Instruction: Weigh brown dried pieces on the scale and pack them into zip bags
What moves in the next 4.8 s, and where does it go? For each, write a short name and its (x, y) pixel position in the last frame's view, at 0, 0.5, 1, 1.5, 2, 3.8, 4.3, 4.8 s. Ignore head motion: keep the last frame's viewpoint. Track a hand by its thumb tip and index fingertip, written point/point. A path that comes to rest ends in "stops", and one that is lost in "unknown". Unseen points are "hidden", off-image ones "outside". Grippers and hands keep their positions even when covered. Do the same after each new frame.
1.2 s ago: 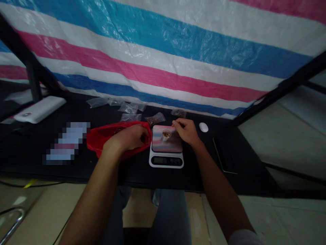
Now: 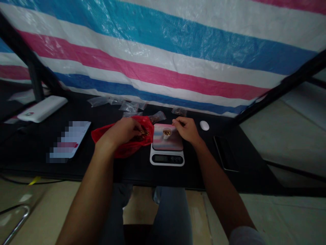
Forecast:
pinch of brown dried pieces: (142, 133) (148, 129) (167, 131) hidden hidden hidden hidden hidden
left hand: (140, 133)/(143, 134) (148, 129)/(152, 131) (166, 129)/(171, 133) (170, 130)/(177, 128) (156, 130)/(158, 133) (132, 139)/(138, 132) (138, 136)/(143, 135) (137, 129)/(140, 128)

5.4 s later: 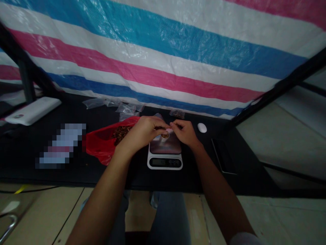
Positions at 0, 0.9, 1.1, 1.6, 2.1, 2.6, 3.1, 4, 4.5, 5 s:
left hand: (168, 131)/(171, 131) (166, 137)/(174, 133) (162, 135)/(176, 132) (161, 132)/(173, 131) (160, 131)/(173, 129) (163, 131)/(172, 129) (164, 128)/(171, 128) (155, 137)/(159, 139) (160, 129)/(161, 132) (157, 128)/(164, 128)

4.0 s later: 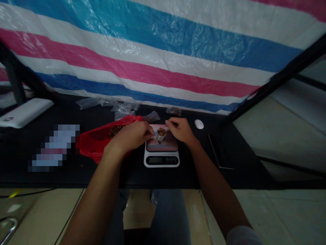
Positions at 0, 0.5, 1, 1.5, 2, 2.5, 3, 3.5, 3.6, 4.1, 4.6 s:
left hand: (151, 135)/(155, 137) (155, 127)/(157, 130) (152, 126)/(160, 126) (131, 144)/(137, 146) (146, 141)/(149, 142) (156, 144)/(157, 148) (160, 132)/(161, 132) (162, 129)/(163, 130) (161, 127)/(163, 128) (158, 128)/(161, 128) (151, 118)/(158, 109)

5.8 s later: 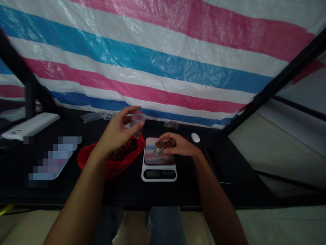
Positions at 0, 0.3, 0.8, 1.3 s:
clear zip bag: (137, 124) (147, 144) (148, 145) (149, 146)
left hand: (146, 123)/(142, 109) (148, 148)/(152, 132) (151, 151)/(153, 132) (152, 152)/(154, 134)
right hand: (164, 152)/(160, 141) (161, 152)/(159, 143) (159, 148)/(155, 139) (156, 148)/(152, 142)

